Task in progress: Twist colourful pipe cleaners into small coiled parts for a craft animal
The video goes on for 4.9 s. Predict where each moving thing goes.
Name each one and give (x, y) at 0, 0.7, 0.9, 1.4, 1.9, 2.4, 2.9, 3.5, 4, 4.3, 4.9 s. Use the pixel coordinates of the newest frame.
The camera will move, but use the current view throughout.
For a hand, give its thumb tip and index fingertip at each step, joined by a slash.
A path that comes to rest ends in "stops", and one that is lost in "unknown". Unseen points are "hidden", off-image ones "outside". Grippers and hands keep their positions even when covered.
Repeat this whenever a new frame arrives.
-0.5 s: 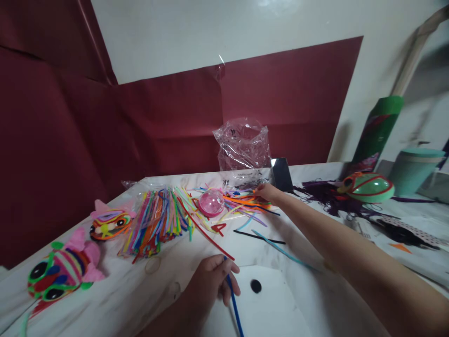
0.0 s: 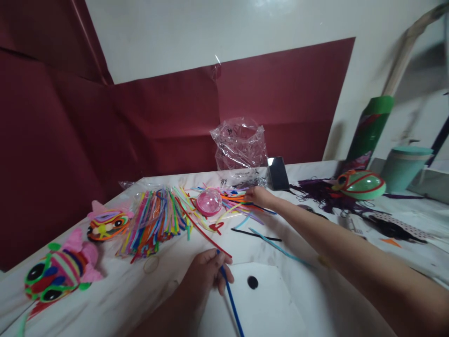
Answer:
dark blue pipe cleaner: (231, 296) (255, 321) (256, 323) outside (287, 326) (290, 328) (282, 328) (229, 258) (245, 295) (269, 315) (237, 276)
orange pipe cleaner: (242, 199) (259, 296) (260, 305) (271, 336) (291, 334) (292, 334) (280, 329) (215, 252) (232, 285) (262, 299) (237, 270)
left hand: (226, 250)/(230, 263) (217, 248)/(225, 249) (216, 248)/(224, 249) (229, 261)/(234, 267) (233, 265)/(229, 268) (227, 261)/(225, 267) (229, 262)/(231, 273) (181, 226)/(176, 234) (194, 230)/(191, 240) (219, 248)/(220, 259) (204, 238)/(202, 247)
right hand: (246, 198)/(250, 201) (240, 284)/(249, 292) (241, 291)/(248, 297) (242, 291)/(239, 307) (244, 289)/(247, 305) (246, 283)/(250, 306) (244, 288)/(251, 315) (260, 281)/(266, 298) (258, 252)/(252, 266) (247, 288)/(255, 307) (249, 289)/(257, 308)

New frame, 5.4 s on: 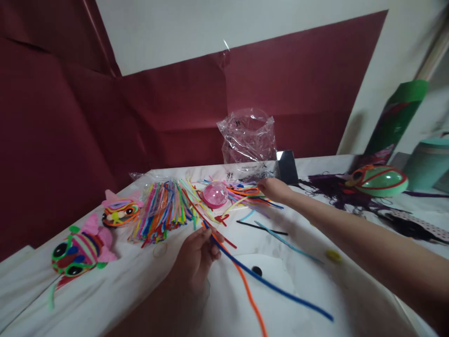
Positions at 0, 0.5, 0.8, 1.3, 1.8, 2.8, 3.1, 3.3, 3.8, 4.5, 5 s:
dark blue pipe cleaner: (256, 277) (223, 261) (228, 273) (247, 304) (250, 326) (240, 326) outside (232, 336) outside (234, 324) (237, 299)
orange pipe cleaner: (241, 271) (224, 257) (228, 269) (247, 314) (248, 328) (242, 333) outside outside outside (229, 327) (231, 301)
light purple pipe cleaner: (254, 207) (253, 204) (252, 203) (244, 261) (245, 292) (245, 313) (235, 315) (237, 317) (237, 314) (243, 318) (242, 297)
left hand: (214, 229)/(214, 233) (211, 228)/(215, 236) (216, 230)/(218, 238) (228, 244)/(234, 251) (240, 259)/(244, 272) (253, 277)/(255, 286) (251, 279)/(257, 290) (252, 278)/(257, 290) (255, 282)/(256, 293) (254, 279)/(258, 292) (247, 274)/(252, 286)
right hand: (257, 189)/(260, 192) (243, 187)/(244, 183) (251, 184)/(253, 186) (236, 265)/(248, 286) (243, 273)/(252, 292) (248, 266)/(234, 262) (248, 263)/(243, 264) (248, 268)/(245, 276) (247, 269)/(255, 283) (247, 235)/(253, 246) (249, 190)/(253, 190)

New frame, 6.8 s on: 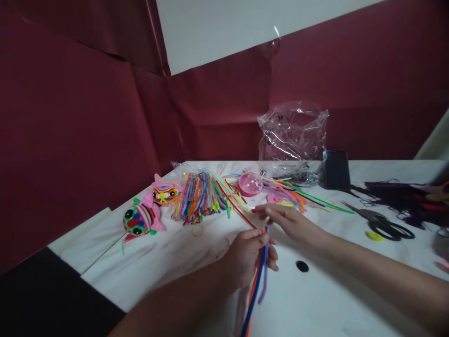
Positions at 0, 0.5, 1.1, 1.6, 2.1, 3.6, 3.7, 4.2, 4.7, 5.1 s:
dark blue pipe cleaner: (256, 286) (260, 300) (255, 291) (252, 284) (248, 279) (246, 284) (248, 288) (248, 295) (247, 290) (256, 300)
orange pipe cleaner: (253, 287) (256, 300) (252, 297) (248, 288) (246, 282) (246, 294) (248, 298) (251, 294) (250, 289) (256, 310)
light purple pipe cleaner: (266, 267) (272, 284) (263, 279) (260, 269) (254, 260) (254, 258) (258, 261) (249, 263) hidden hidden
long pale yellow pipe cleaner: (232, 195) (232, 195) (232, 195) (232, 195) (235, 194) (238, 198) (243, 204) (257, 261) (260, 287) (268, 301)
left hand: (271, 235)/(274, 243) (285, 252)/(283, 262) (279, 243)/(280, 252) (271, 235)/(273, 244) (260, 227)/(262, 232) (257, 226)/(259, 230) (260, 227)/(262, 232) (249, 221)/(253, 223) (241, 214)/(245, 214) (281, 242)/(284, 250)
right hand: (265, 208)/(255, 211) (283, 255)/(263, 242) (247, 206)/(245, 208) (242, 202)/(244, 201) (251, 203)/(255, 208) (270, 224)/(268, 224) (276, 260)/(273, 262) outside outside (293, 252)/(284, 259)

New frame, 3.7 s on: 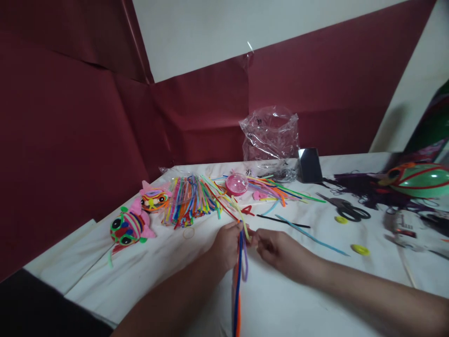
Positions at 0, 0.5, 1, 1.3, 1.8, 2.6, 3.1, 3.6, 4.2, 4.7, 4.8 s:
dark blue pipe cleaner: (238, 281) (238, 288) (237, 284) (244, 289) (250, 287) (231, 275) (233, 274) (234, 270) (245, 278) (280, 290) (279, 289)
orange pipe cleaner: (239, 290) (241, 286) (240, 282) (244, 298) (250, 296) (233, 284) (234, 282) (235, 276) (249, 283) (283, 295) (282, 295)
light purple pipe cleaner: (246, 255) (238, 257) hidden hidden hidden (237, 249) (238, 250) (239, 248) (248, 252) hidden hidden
long pale yellow pipe cleaner: (228, 202) (243, 253) (247, 276) (252, 286) (260, 283) (261, 166) (253, 183) stops
bright yellow pipe cleaner: hidden hidden hidden hidden hidden hidden hidden hidden (290, 180) (292, 280) (290, 281)
left hand: (246, 223)/(248, 227) (236, 219)/(240, 220) (229, 213)/(232, 213) (263, 234)/(267, 241) (274, 246)/(275, 255) (243, 221)/(244, 225) (244, 222)/(247, 226) (244, 221)/(247, 227) (251, 218)/(251, 224) (281, 228)/(282, 238) (278, 230)/(279, 240)
right hand: (261, 251)/(258, 253) (294, 336)/outside outside (273, 241)/(267, 249) (279, 237)/(281, 253) (302, 159)/(302, 159) (264, 198)/(265, 194) unknown

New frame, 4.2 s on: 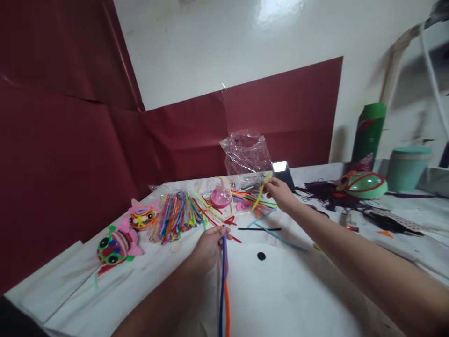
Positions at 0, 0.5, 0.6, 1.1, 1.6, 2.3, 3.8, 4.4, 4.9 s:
dark blue pipe cleaner: (223, 281) (246, 284) (246, 284) (241, 283) (241, 284) (238, 288) (237, 294) (236, 300) (227, 293)
orange pipe cleaner: (227, 286) (249, 288) (248, 288) (237, 283) (237, 284) (234, 287) (234, 292) (232, 297) (225, 297)
light purple pipe cleaner: (227, 257) hidden hidden hidden hidden hidden hidden (245, 290) (239, 275)
bright yellow pipe cleaner: (262, 191) (256, 274) (255, 276) (245, 267) (245, 271) (243, 277) (244, 287) (249, 299) (242, 276)
left hand: (228, 226)/(230, 232) (247, 231)/(250, 240) (246, 233)/(249, 243) (244, 239)/(249, 251) (247, 242)/(253, 251) (249, 244)/(253, 254) (251, 250)/(254, 257) (257, 251)/(259, 261) (250, 241)/(251, 252)
right hand: (264, 185)/(265, 188) (246, 253)/(251, 256) (245, 252)/(250, 256) (250, 244)/(241, 231) (252, 242)/(237, 232) (250, 239)/(242, 239) (249, 242)/(243, 243) (250, 243)/(254, 251) (252, 241)/(239, 231)

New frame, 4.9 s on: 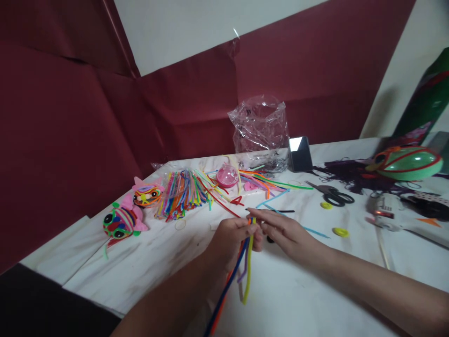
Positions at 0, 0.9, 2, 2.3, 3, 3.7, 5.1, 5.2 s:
dark blue pipe cleaner: (231, 279) (225, 286) (229, 280) (227, 280) (223, 278) (222, 276) (227, 272) (227, 271)
orange pipe cleaner: (229, 283) (222, 292) (228, 285) (227, 285) (222, 273) stops
bright yellow pipe cleaner: (249, 262) (240, 271) (240, 261) (237, 262) (246, 245) stops
left hand: (259, 225)/(260, 237) (260, 235)/(262, 247) (253, 225)/(256, 236) (252, 225)/(255, 234) (258, 232)/(259, 240) (254, 233)/(259, 239) (253, 229)/(256, 234) (252, 228)/(255, 233)
right hand: (262, 225)/(246, 214) (257, 224)/(263, 234) (263, 227)/(245, 212) (261, 218)/(251, 215) (262, 213)/(266, 220) (261, 213)/(266, 220) (268, 202)/(268, 208) (267, 204)/(269, 211)

